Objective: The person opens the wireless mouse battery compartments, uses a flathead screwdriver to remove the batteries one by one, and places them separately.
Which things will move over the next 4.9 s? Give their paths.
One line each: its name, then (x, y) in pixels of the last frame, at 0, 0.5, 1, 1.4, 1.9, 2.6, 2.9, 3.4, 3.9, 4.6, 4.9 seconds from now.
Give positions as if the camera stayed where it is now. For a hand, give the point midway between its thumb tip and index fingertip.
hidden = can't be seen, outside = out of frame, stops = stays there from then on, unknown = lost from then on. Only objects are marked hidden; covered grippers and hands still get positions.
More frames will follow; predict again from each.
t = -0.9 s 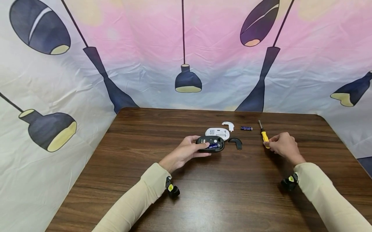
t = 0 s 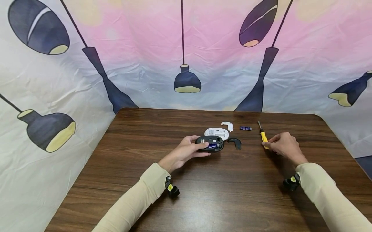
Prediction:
blue AA battery: (213, 146) (213, 145) (213, 145) (215, 146) (215, 145) (216, 145) (216, 145) (217, 145) (224, 144) (247, 141) (250, 143)
right hand: (262, 144) (257, 140) (238, 140) (224, 140) (216, 145) (216, 146) (217, 145) (219, 143) (225, 143) (249, 140) (251, 142)

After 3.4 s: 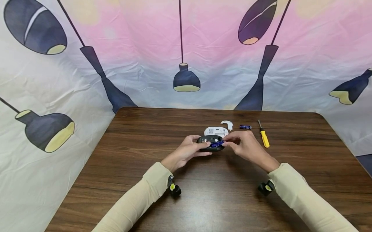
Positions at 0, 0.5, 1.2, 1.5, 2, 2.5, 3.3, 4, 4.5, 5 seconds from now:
black wireless mouse: (210, 143) (209, 143) (209, 144) (209, 144) (208, 144) (209, 144) (210, 145) (212, 149) stops
blue AA battery: (217, 144) (224, 143) (247, 140) (249, 142) stops
right hand: (219, 142) (224, 142) (249, 139) (251, 141) (251, 142) (251, 142) (251, 142) (253, 140) stops

